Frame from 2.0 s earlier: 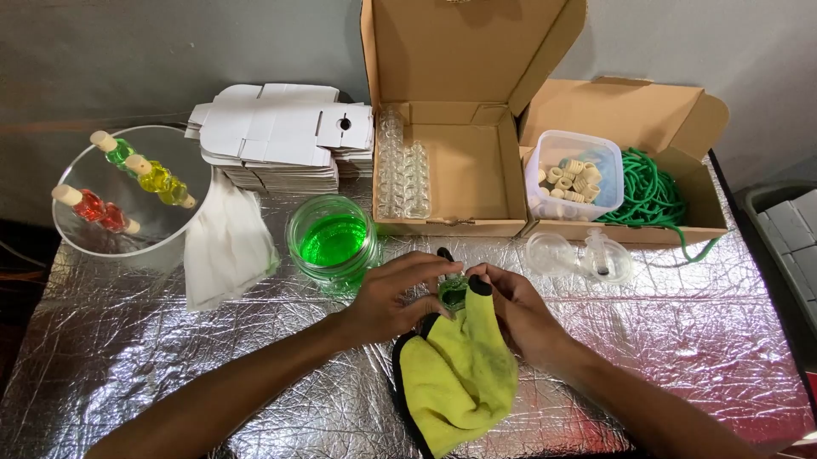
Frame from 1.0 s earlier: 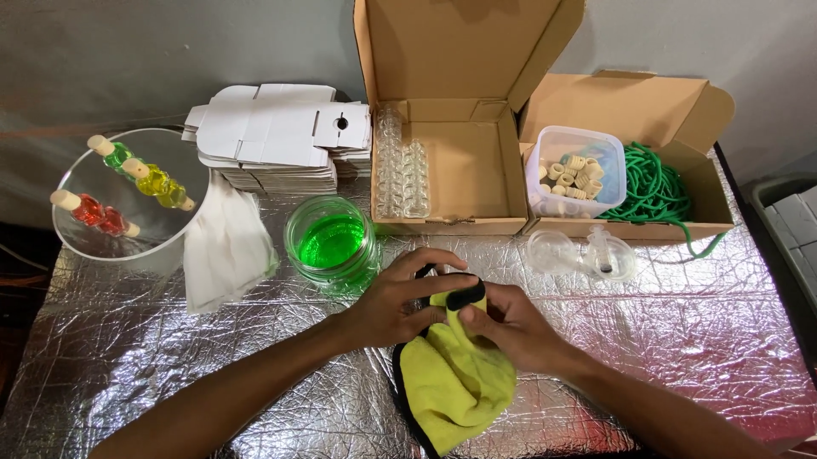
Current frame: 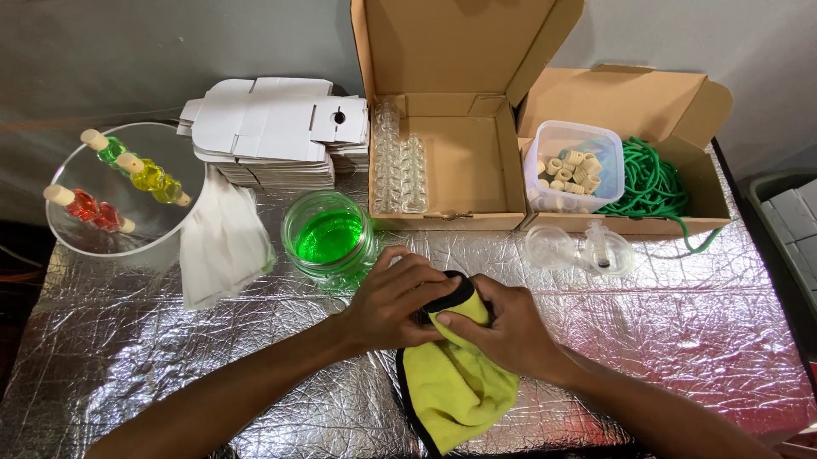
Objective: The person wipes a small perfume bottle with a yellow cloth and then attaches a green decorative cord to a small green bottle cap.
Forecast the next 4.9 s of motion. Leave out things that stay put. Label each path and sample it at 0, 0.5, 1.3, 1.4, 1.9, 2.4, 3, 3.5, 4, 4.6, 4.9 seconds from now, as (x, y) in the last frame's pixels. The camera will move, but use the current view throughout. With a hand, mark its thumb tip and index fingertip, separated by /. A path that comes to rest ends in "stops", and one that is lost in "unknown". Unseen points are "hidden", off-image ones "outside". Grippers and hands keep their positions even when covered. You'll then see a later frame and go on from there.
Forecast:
small glass perfume bottle with green liquid: hidden hidden (456, 307) (456, 309) (447, 301) (444, 287) hidden hidden (448, 302) (443, 289) (443, 294)
left hand: (460, 324)/(454, 285) (459, 326)/(454, 281) (456, 327)/(460, 274) (455, 330)/(464, 277) (456, 317)/(464, 271) (454, 302)/(452, 259) (442, 298)/(458, 289) (440, 300)/(457, 295) (446, 306)/(450, 289) (455, 310)/(441, 280) (451, 308)/(441, 274)
right hand: (443, 320)/(453, 306) (444, 320)/(455, 307) (480, 285)/(469, 329) (472, 297)/(455, 332) (453, 298)/(455, 324) (486, 258)/(461, 305) (453, 314)/(439, 301) (456, 311)/(441, 323) (475, 295)/(465, 309) (445, 324)/(445, 303) (460, 307)/(461, 326)

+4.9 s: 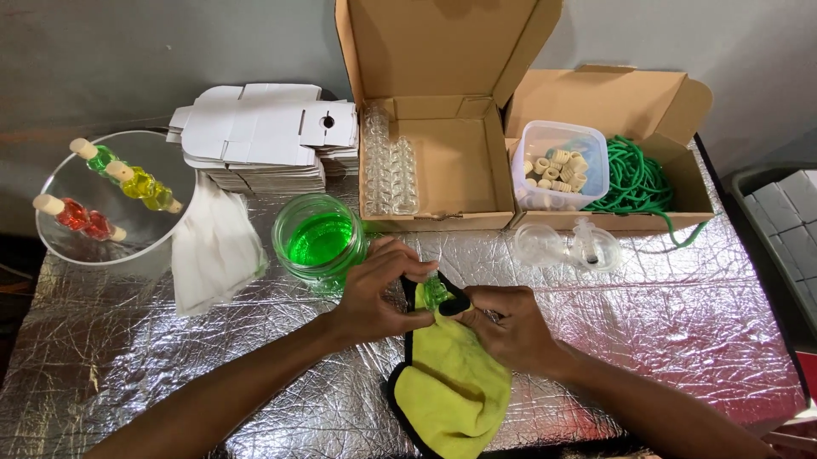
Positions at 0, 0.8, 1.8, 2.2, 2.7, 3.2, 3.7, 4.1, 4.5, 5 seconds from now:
small glass perfume bottle with green liquid: (434, 292) (441, 296) (440, 305) (443, 305) (443, 306) (437, 285) (436, 283) (436, 283) (437, 296) (425, 295)
yellow cloth with black trim: (451, 375) (452, 372) (452, 375) (454, 374) (455, 375) (451, 367) (452, 363) (452, 351) (448, 367) (448, 371)
left hand: (442, 305)/(431, 272) (452, 308)/(450, 273) (461, 321)/(452, 278) (461, 317)/(455, 280) (461, 323)/(456, 281) (454, 298)/(436, 258) (454, 296)/(433, 256) (455, 296)/(437, 258) (456, 313)/(439, 278) (455, 303)/(430, 285)
right hand: (450, 304)/(452, 323) (453, 294)/(453, 317) (448, 294)/(451, 319) (454, 289)/(462, 324) (456, 294)/(465, 321) (478, 269)/(446, 262) (472, 268)/(449, 256) (481, 269)/(465, 257) (454, 277)/(436, 298) (439, 299)/(446, 305)

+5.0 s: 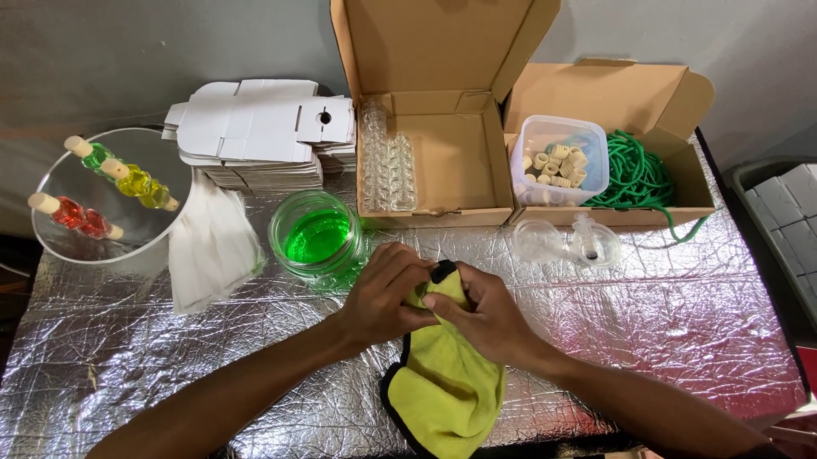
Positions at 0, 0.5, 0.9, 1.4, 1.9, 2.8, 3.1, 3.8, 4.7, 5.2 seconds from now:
small glass perfume bottle with green liquid: (423, 292) (437, 297) (437, 284) (437, 289) (436, 294) (444, 296) (443, 296) (441, 295) (430, 286) (435, 272)
yellow cloth with black trim: (446, 368) (446, 368) (455, 345) (447, 366) stops
left hand: (453, 300)/(428, 282) (461, 315)/(435, 276) (452, 296)/(431, 262) (448, 307)/(438, 276) (455, 309)/(434, 270) (453, 319)/(453, 272) (455, 328)/(449, 288) (450, 316)/(434, 267) (446, 295)/(422, 268) (434, 275)/(428, 261)
right hand: (437, 297)/(444, 303) (455, 281)/(451, 314) (509, 238)/(454, 255) (432, 322)/(433, 293) (459, 285)/(450, 309) (454, 290)/(444, 297) (448, 297)/(453, 313) (487, 263)/(456, 277) (453, 285)/(438, 310) (454, 276)/(434, 288)

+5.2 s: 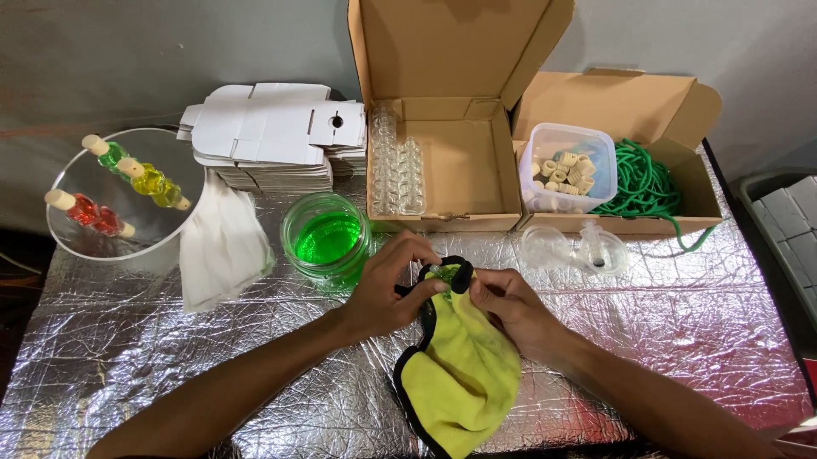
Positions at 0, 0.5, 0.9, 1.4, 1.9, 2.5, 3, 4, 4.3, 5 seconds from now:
small glass perfume bottle with green liquid: (446, 274) (451, 287) (452, 289) (445, 275) (451, 288) (454, 294) (458, 300) hidden hidden (451, 291)
left hand: (445, 278)/(438, 263) (445, 290)/(430, 278) (443, 286)/(432, 279) (455, 282)/(455, 265) (459, 304)/(451, 253) (462, 326)/(463, 280) (457, 310)/(458, 275) (455, 301)/(453, 265) (459, 310)/(457, 275) (454, 301)/(452, 268)
right hand: (463, 279)/(442, 291) (465, 296)/(456, 290) (465, 295)/(450, 277) (461, 281)/(445, 271) (466, 270)/(458, 289) (454, 303)/(457, 309) (479, 274)/(478, 317) (457, 302)/(448, 264) (450, 310)/(450, 298) (475, 267)/(478, 310)

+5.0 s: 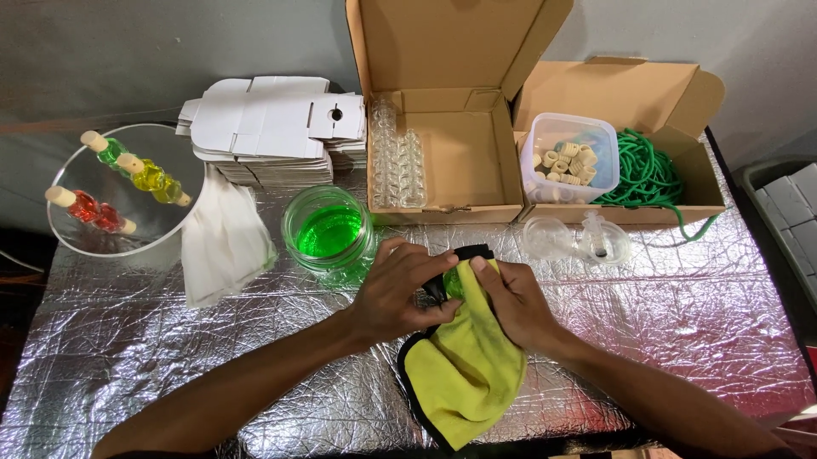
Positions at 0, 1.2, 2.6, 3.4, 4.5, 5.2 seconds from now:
small glass perfume bottle with green liquid: (453, 282) (457, 305) (455, 285) (440, 293) (436, 302) (452, 275)
yellow cloth with black trim: (463, 353) (454, 369) (459, 358) (457, 363) (454, 370) (458, 353)
left hand: (456, 292)/(453, 258) (461, 310)/(462, 273) (463, 303)/(460, 256) (466, 303)/(460, 256) (466, 314)/(458, 269) (460, 290)/(452, 243)
right hand: (477, 258)/(480, 301) (467, 301)/(451, 309) (477, 260)/(483, 304) (452, 281)/(463, 303) (451, 288)/(469, 315) (506, 249)/(465, 284)

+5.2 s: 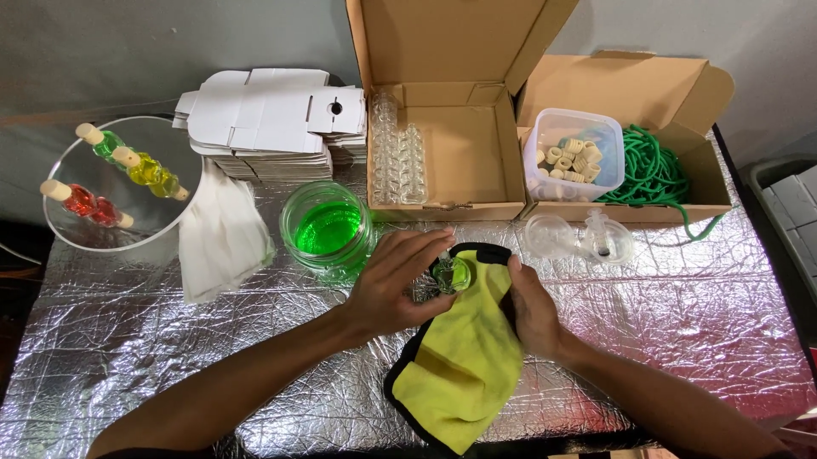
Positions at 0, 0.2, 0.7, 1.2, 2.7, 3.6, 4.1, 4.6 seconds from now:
small glass perfume bottle with green liquid: (452, 274) (440, 278) (450, 274) (452, 283) hidden (447, 286) (442, 295) (448, 296)
yellow cloth with black trim: (457, 353) (453, 362) (454, 368) (456, 358) (453, 372) (457, 363) (463, 364) (461, 374)
left hand: (459, 289)/(452, 241) (461, 295)/(453, 249) (466, 302)/(457, 259) (465, 300)/(454, 253) (462, 299)/(463, 262) (461, 298)/(455, 256) (459, 302)/(456, 266) (456, 318)/(461, 278)
right hand: (507, 247)/(465, 282) (468, 278)/(453, 300) (441, 296)/(450, 294) (485, 256)/(479, 303) (440, 293)/(441, 291) (477, 267)/(464, 297) (456, 286)/(459, 291) (434, 320)/(445, 296)

